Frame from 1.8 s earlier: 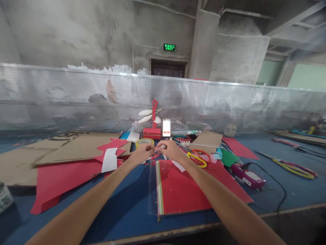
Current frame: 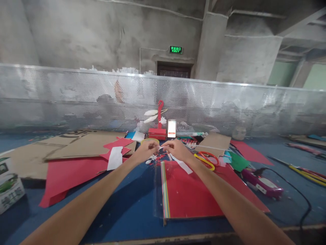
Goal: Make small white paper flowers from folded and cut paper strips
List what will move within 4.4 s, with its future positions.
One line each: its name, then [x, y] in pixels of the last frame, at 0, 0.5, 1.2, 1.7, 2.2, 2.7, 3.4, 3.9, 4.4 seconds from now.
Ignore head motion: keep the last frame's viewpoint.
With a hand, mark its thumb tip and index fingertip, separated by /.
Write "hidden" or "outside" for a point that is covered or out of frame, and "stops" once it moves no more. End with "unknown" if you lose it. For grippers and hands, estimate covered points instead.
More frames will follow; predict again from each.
right hand: [164, 147]/[162, 149] [165, 143]/[167, 150] [163, 149]/[162, 148] [163, 150]/[162, 150] [163, 149]/[163, 149] [164, 148]/[165, 154] [164, 145]/[169, 153] [162, 152]/[163, 152] [163, 151]/[161, 152]

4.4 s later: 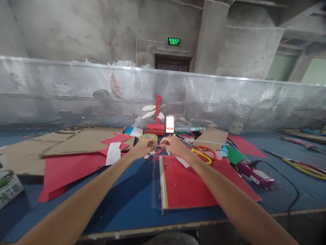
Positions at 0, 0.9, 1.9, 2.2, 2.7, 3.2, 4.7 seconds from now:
left hand: [158, 146]/[157, 148] [159, 144]/[156, 149] [157, 143]/[156, 146] [158, 144]/[156, 147] [158, 144]/[157, 147] [158, 146]/[156, 148] [148, 139]/[147, 142]
right hand: [161, 146]/[159, 147] [163, 146]/[164, 148] [163, 142]/[164, 145] [165, 141]/[166, 147] [164, 142]/[166, 147] [164, 144]/[165, 150] [178, 154]/[173, 153]

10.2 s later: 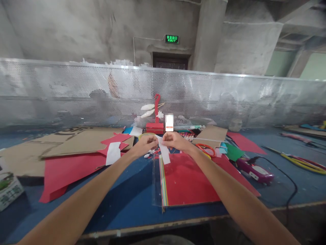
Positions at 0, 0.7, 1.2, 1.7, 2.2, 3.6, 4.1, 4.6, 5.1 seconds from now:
right hand: [160, 144]/[164, 142] [160, 144]/[163, 143] [160, 144]/[161, 145] [160, 143]/[162, 139] [161, 142]/[163, 138] [163, 139]/[163, 135] [160, 141]/[162, 141] stops

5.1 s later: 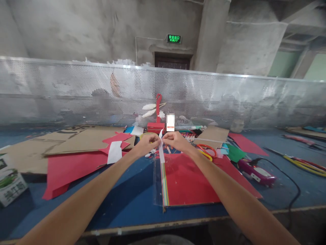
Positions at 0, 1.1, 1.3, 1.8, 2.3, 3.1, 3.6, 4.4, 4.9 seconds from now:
white paper strip: [161, 146] [162, 151] [162, 151] [162, 151] [162, 138] [161, 151] stops

